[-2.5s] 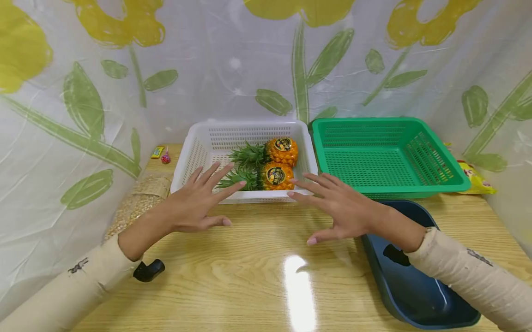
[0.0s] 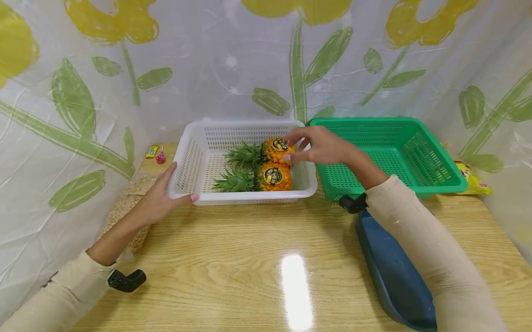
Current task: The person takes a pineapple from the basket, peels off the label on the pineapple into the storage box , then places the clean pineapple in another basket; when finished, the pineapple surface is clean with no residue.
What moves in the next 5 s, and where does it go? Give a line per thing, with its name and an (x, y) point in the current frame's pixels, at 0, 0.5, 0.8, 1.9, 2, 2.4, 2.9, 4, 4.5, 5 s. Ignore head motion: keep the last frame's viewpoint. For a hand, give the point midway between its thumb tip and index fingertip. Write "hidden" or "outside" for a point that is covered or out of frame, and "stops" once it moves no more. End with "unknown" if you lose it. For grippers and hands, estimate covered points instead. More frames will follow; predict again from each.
right hand: (278, 151) (275, 142) (273, 138) (265, 144) (266, 145) (267, 148) stops

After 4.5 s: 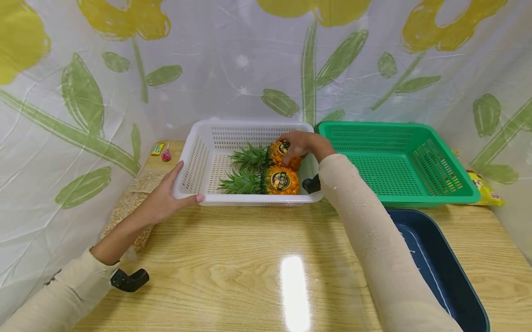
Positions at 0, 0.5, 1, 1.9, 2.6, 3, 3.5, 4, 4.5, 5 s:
small orange pineapple with green crown: (276, 155) (276, 155) (277, 149) (277, 139) (282, 146) (286, 165) (287, 181) (295, 203) (303, 236) (306, 247)
round black and yellow label: (284, 147) (285, 146) (287, 140) (293, 128) (301, 133) (306, 149) (309, 169) (319, 191) (328, 225) (327, 239)
right hand: (273, 153) (273, 152) (275, 145) (277, 134) (284, 141) (288, 155) (290, 173) (298, 195) (307, 227) (308, 239)

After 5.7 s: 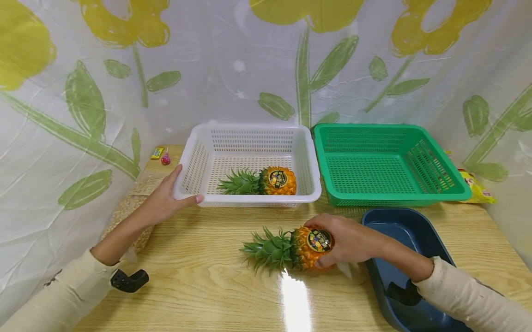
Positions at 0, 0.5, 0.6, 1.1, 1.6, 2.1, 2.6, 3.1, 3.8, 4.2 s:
small orange pineapple with green crown: (300, 249) (288, 250) (287, 250) (282, 249) stops
round black and yellow label: (319, 240) (307, 240) (305, 240) (300, 239) stops
left hand: (192, 177) (192, 178) (192, 178) (193, 178) (179, 170) (219, 200) (246, 226) (261, 236) (264, 247) (264, 246)
right hand: (302, 242) (291, 244) (289, 243) (283, 241) stops

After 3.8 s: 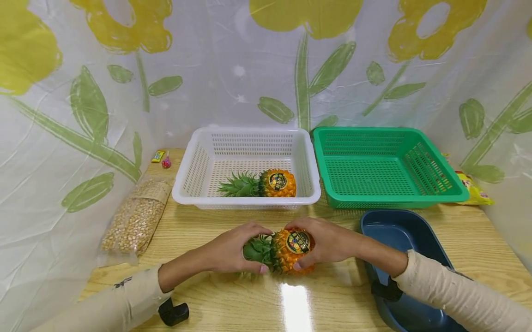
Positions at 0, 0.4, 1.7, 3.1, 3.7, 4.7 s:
round black and yellow label: (298, 243) (298, 243) (296, 241) (294, 239) (293, 238) (306, 222)
right hand: (281, 245) (283, 242) (294, 237) (291, 234) (289, 235) (304, 218)

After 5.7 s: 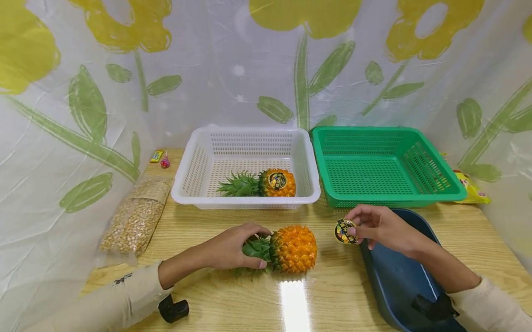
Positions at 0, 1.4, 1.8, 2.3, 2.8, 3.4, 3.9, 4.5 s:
round black and yellow label: (347, 231) (377, 232) (379, 232) (375, 237) (373, 237) stops
right hand: (340, 225) (373, 224) (376, 225) (371, 229) (369, 230) (366, 228) (372, 219) (356, 223)

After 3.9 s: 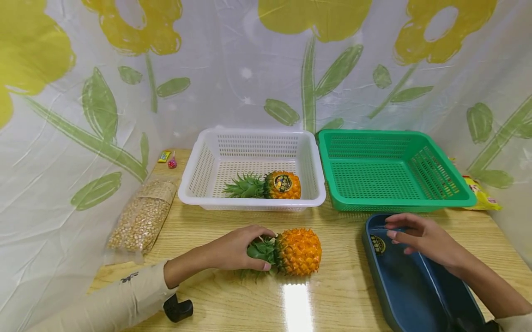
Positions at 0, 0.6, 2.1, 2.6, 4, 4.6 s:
right hand: (378, 223) (362, 227) (292, 226) (282, 233) (282, 244) (283, 243)

